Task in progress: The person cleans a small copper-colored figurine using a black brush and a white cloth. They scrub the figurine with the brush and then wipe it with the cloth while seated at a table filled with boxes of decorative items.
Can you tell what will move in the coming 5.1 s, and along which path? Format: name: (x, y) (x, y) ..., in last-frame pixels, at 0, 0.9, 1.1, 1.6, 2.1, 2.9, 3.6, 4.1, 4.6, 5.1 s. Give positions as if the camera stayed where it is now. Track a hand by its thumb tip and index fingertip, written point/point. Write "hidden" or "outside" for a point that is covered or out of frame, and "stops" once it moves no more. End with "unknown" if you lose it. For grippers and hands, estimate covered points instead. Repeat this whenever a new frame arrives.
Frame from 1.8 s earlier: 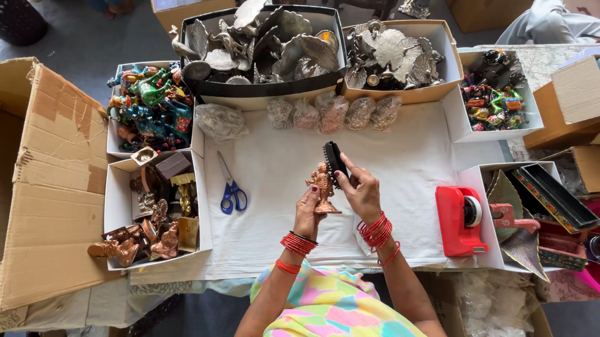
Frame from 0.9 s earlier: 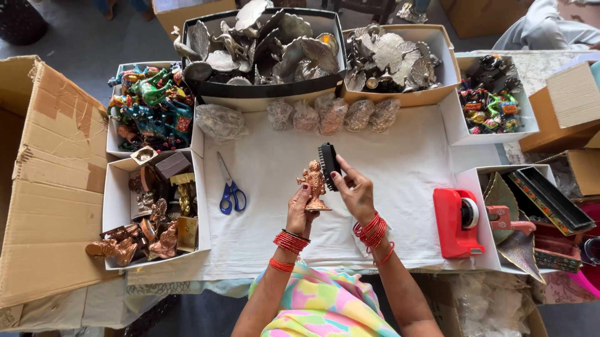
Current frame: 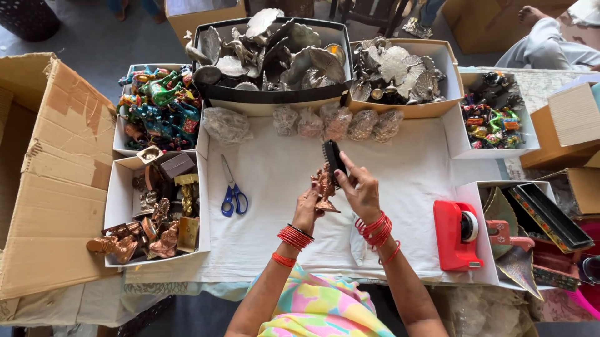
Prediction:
small copper-colored figurine: (324, 187) (321, 192) (315, 180) (320, 189) (328, 191) (321, 191) (315, 194) (316, 222) (311, 202) (312, 203)
black scrubbing brush: (334, 163) (319, 175) (318, 192) (323, 181) (335, 173) (323, 187) (322, 195) (334, 206) (333, 201) (326, 197)
left hand: (315, 184)/(328, 187) (301, 184)/(323, 180) (296, 182)/(320, 181) (302, 183)/(323, 182) (309, 185)/(329, 185) (302, 183)/(323, 183) (294, 181)/(314, 180) (290, 181)/(311, 198) (297, 187)/(313, 173) (300, 189)/(318, 173)
right hand: (338, 173)/(345, 152) (331, 188)/(328, 168) (331, 203)/(327, 182) (336, 196)/(333, 177) (341, 184)/(341, 163) (336, 200)/(334, 181) (341, 210)/(331, 190) (332, 219)/(335, 194) (328, 210)/(338, 189) (335, 212)/(337, 190)

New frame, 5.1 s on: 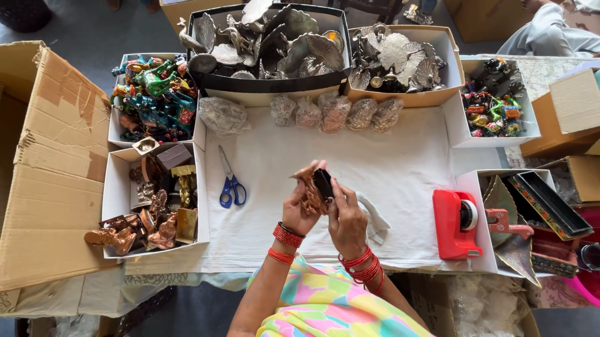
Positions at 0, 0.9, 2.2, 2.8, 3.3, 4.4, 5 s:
black scrubbing brush: (323, 185) (318, 192) (313, 195) (314, 209) (308, 202) (310, 189) (317, 202)
left hand: (297, 179)/(315, 162) (287, 174)/(308, 161) (282, 175)/(309, 164) (275, 173)/(306, 161) (276, 174)/(316, 163) stops
right hand: (333, 200)/(334, 178) (327, 210)/(327, 188) (322, 211)/(319, 189) (323, 226)/(318, 205) (318, 219)/(312, 198) (317, 207)/(313, 186) (323, 219)/(317, 199)

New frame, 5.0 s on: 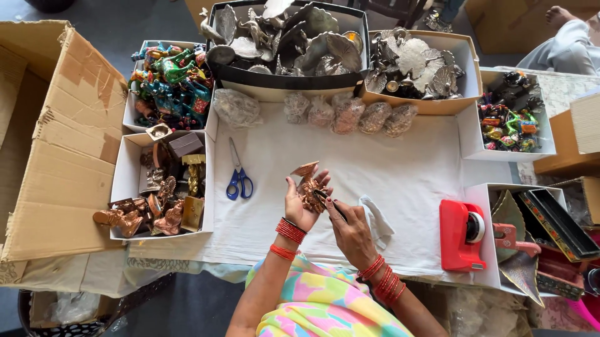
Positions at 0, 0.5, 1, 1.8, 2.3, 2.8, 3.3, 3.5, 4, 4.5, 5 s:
small copper-colored figurine: (310, 191) (306, 188) (311, 188) (304, 185) (310, 188) (302, 188) (312, 201) (306, 196) (299, 187) stops
black scrubbing brush: (327, 202) (325, 204) (324, 198) (322, 206) (327, 200) (341, 205) (323, 198) (320, 201) (312, 207) (307, 208) (307, 211)
left hand: (286, 176)/(316, 166) (283, 176)/(312, 164) (287, 178)/(316, 167) (279, 171)/(308, 160) (290, 172)/(301, 156) (296, 174)/(299, 163) (316, 181)/(327, 170) (296, 174)/(313, 170) (277, 174)/(301, 162) stops
right hand: (331, 220)/(327, 199) (332, 220)/(328, 202) (330, 218)/(325, 200) (329, 222)/(326, 205) (333, 217)/(334, 196) (344, 215)/(352, 195) (328, 209)/(332, 188) (322, 213)/(328, 193) (320, 222)/(321, 200) (317, 225)/(316, 205) (317, 227)/(315, 207)

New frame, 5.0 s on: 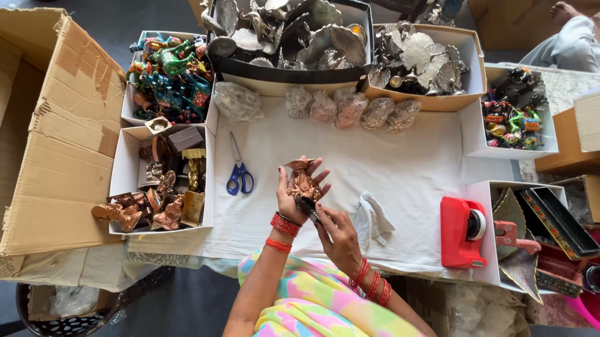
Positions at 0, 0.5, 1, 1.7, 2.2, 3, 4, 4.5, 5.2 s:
black scrubbing brush: (308, 209) (313, 204) (313, 203) (318, 190) (316, 189) (321, 184) (324, 185) (323, 185) (312, 211)
left hand: (279, 167)/(306, 155) (276, 170)/(304, 158) (277, 172)/(305, 160) (300, 188)/(298, 157) (298, 188)/(295, 155) (303, 187)/(297, 153) (306, 191)/(301, 158) (307, 187)/(301, 155) (288, 184)/(281, 153)
right hand: (318, 225)/(317, 205) (322, 221)/(321, 201) (322, 219)/(320, 199) (322, 203)/(325, 183) (319, 202)/(323, 180) (322, 197)/(329, 174) (324, 194)/(331, 175) (324, 194)/(331, 174) (311, 223)/(318, 201)

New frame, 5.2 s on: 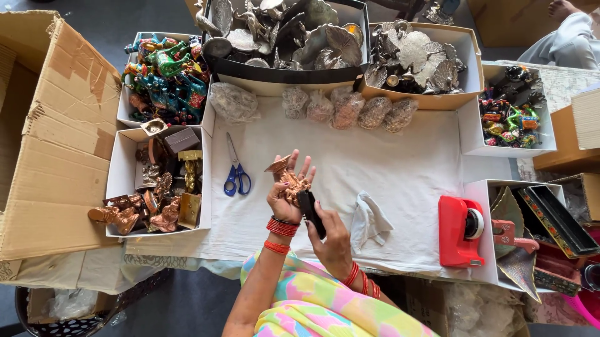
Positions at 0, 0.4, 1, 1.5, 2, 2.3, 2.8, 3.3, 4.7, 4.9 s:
small copper-colored figurine: (292, 183) (293, 186) (294, 183) (298, 182) (304, 184) (304, 185) (315, 196) (297, 191) (304, 195) (303, 193)
black scrubbing brush: (310, 212) (314, 202) (308, 214) (308, 209) (308, 212) (309, 192) (326, 175) (318, 188) (318, 175) (322, 194)
left hand: (286, 184)/(279, 153) (291, 187)/(282, 155) (289, 183)/(280, 156) (274, 171)/(292, 156) (271, 170)/(297, 158) (276, 171)/(307, 160) (288, 172)/(316, 164) (297, 181)/(312, 176) (305, 178)/(317, 179) (301, 177)/(312, 179)
right hand: (309, 223)/(316, 201) (312, 211)/(323, 192) (306, 225)/(315, 205) (312, 221)/(313, 201) (313, 224)/(314, 205) (315, 207)/(315, 188) (327, 186)/(334, 166) (320, 200)/(323, 176) (326, 191)/(326, 169) (327, 211)/(331, 192)

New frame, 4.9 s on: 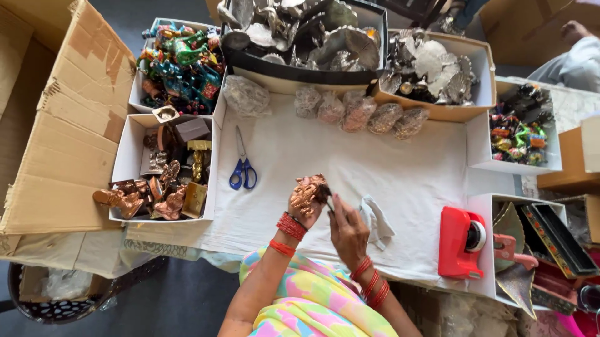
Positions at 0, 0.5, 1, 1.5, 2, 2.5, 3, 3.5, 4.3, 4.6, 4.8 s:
small copper-colored figurine: (306, 193) (309, 196) (310, 195) (310, 199) (311, 197) (307, 192) (312, 197) (316, 202) (306, 202) (306, 198) (307, 190)
black scrubbing brush: (327, 196) (330, 197) (334, 189) (325, 180) (330, 177) (327, 177) (330, 178) (327, 188) (324, 184) (322, 193) (326, 179)
left hand: (305, 177)/(315, 179) (311, 180)/(321, 177) (311, 186)/(318, 180) (311, 183)/(318, 183) (310, 175)/(325, 178) (304, 175)/(314, 175) (311, 176)/(320, 180) (301, 174)/(325, 184) (307, 183)/(318, 184) (297, 178)/(322, 180) (296, 168)/(319, 174)
right hand: (331, 213)/(336, 194) (335, 217)/(339, 195) (339, 205)/(342, 183) (330, 196)/(336, 174) (334, 192)/(342, 171) (328, 193)/(338, 172) (336, 195)/(343, 173) (336, 207)/(339, 183) (325, 202)/(331, 180) (327, 209)/(330, 188) (329, 197)/(333, 176)

